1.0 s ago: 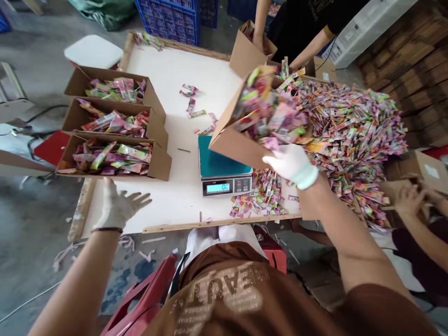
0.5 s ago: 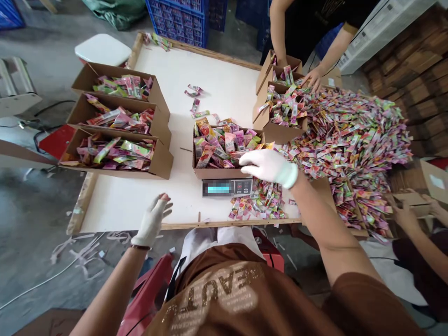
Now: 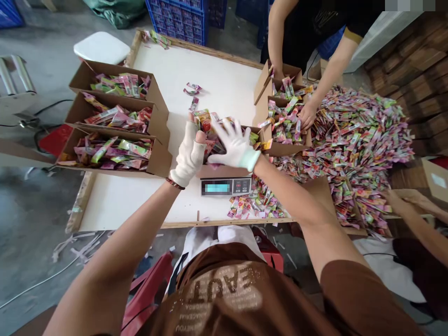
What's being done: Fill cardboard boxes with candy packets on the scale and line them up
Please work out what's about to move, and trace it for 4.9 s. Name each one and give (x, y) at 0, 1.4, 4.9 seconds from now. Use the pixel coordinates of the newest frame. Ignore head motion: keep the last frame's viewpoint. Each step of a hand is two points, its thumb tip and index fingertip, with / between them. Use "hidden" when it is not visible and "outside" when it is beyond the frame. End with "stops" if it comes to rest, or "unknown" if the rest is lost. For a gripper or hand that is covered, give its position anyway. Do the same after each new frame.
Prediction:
cardboard box of candy: (225, 149) (227, 148) (192, 170)
left hand: (198, 135)/(192, 115) (163, 184)/(165, 178) (168, 177)/(165, 177)
right hand: (210, 155)/(213, 123) (302, 160)/(313, 137) (303, 164)/(301, 159)

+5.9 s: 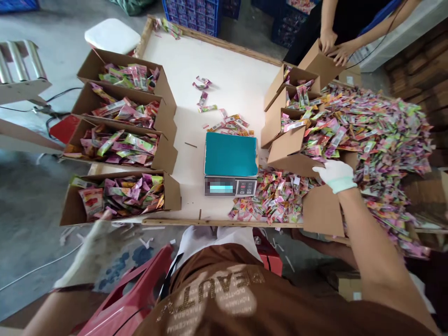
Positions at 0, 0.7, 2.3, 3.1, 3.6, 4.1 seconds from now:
cardboard box of candy: (120, 197) (120, 156) (124, 155) (124, 155) (128, 132) (121, 133)
cardboard box of candy: (294, 135) (276, 125) (244, 152) stops

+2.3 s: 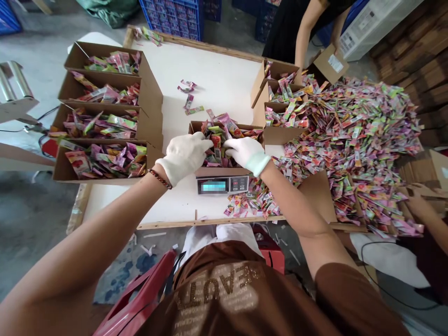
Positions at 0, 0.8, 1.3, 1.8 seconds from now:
cardboard box of candy: (105, 161) (105, 161) (106, 138) (95, 139)
left hand: (209, 150)/(214, 147) (137, 170)/(135, 176) (133, 135)/(139, 145) unknown
right hand: (227, 151)/(225, 151) (265, 149)/(261, 143) (246, 142)/(242, 141) (226, 147)/(236, 149)

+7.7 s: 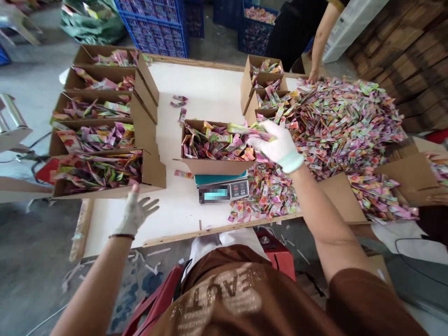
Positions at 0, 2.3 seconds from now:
right hand: (249, 139)/(255, 135) (282, 135)/(278, 141)

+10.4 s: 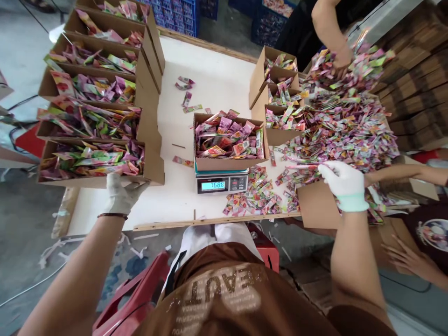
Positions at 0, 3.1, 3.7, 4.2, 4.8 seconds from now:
cardboard box of candy: (98, 161) (78, 152) stops
cardboard box of candy: (230, 140) (230, 140) (166, 157) (89, 179) (89, 179)
cardboard box of candy: (283, 119) (277, 128) (227, 145) stops
right hand: (320, 167)/(319, 167) (278, 160)/(288, 155) (230, 166)/(233, 158) (227, 144)/(221, 118) (235, 140)/(221, 142)

